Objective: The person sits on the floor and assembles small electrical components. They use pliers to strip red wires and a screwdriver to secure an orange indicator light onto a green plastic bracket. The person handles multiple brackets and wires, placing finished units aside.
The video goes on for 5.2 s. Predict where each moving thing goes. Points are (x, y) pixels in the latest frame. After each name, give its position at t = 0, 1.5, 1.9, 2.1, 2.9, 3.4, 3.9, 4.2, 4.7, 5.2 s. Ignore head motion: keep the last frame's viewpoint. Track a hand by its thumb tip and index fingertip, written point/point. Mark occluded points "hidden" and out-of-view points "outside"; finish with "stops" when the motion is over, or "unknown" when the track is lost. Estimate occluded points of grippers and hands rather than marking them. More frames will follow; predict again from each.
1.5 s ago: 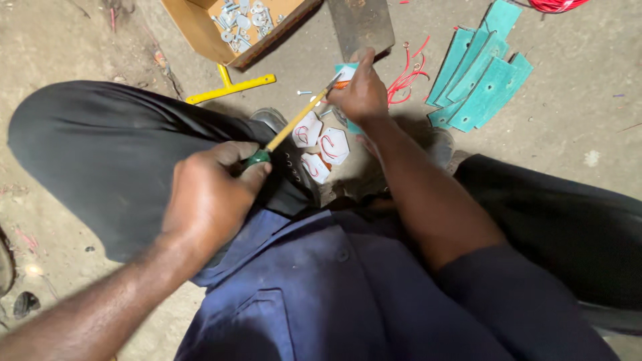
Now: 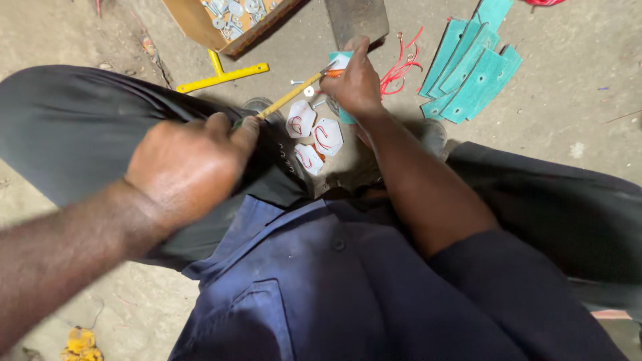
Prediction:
screwdriver with green handle and yellow shaft: (276, 105) (251, 112) (273, 126) (265, 117) (270, 196) (285, 173) (253, 106) (245, 81) (156, 60) (248, 107)
orange indicator light on green bracket: (339, 73) (343, 70) (342, 74) (342, 71) (354, 48) (342, 49) (385, 35) (448, 27) outside outside
left hand: (231, 152)/(243, 127) (232, 154)/(243, 130) (272, 154)/(266, 153) (253, 151)/(245, 137) (270, 143)/(263, 131) (261, 143)/(253, 127) (232, 110)/(222, 94) (237, 83)/(227, 68) (254, 97)/(242, 78) (261, 99)/(250, 79)
right hand: (326, 81)/(360, 40) (329, 72)/(354, 41) (331, 82)/(354, 46) (331, 78)/(355, 44) (338, 57)/(359, 20) (331, 34)/outside (407, 24)/outside (487, 6)/outside outside (507, 33)/(502, 38)

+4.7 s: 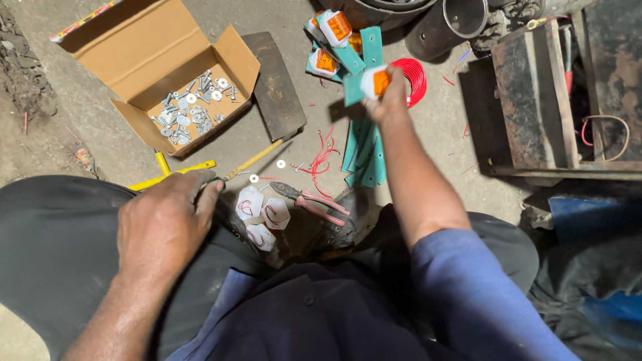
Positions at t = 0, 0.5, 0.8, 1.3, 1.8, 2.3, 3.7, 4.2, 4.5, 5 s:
screwdriver with green handle and yellow shaft: (247, 164) (267, 183) (306, 175) (314, 185) (288, 207) (311, 208) stops
orange indicator light on green bracket: (369, 84) (353, 64) stops
pliers with pink handles: (305, 200) (305, 200) (305, 200) (305, 200) (305, 200) (303, 205) (313, 194) (325, 180) (360, 153) (386, 147)
white hexagonal indicator light with red wire: (276, 213) (276, 213) (276, 213) (276, 213) (276, 213) (276, 213) (276, 213) (281, 214) (281, 209) (318, 155)
left hand: (219, 188)/(207, 174) (224, 189)/(211, 175) (267, 172)/(257, 155) (272, 162)/(264, 140) (229, 139)/(222, 131) (225, 139)/(214, 120) (237, 149)/(222, 131) (275, 200)/(278, 196) (271, 206)/(275, 201) (318, 158)/(314, 160)
right hand: (391, 54)/(374, 56) (387, 128)/(385, 131) (351, 126)/(345, 137) (304, 177)/(306, 169) (303, 200)/(309, 197) (303, 203)/(312, 197) (323, 189)/(319, 176) (330, 180)/(340, 164) (345, 156)/(349, 155) (363, 141)/(357, 141)

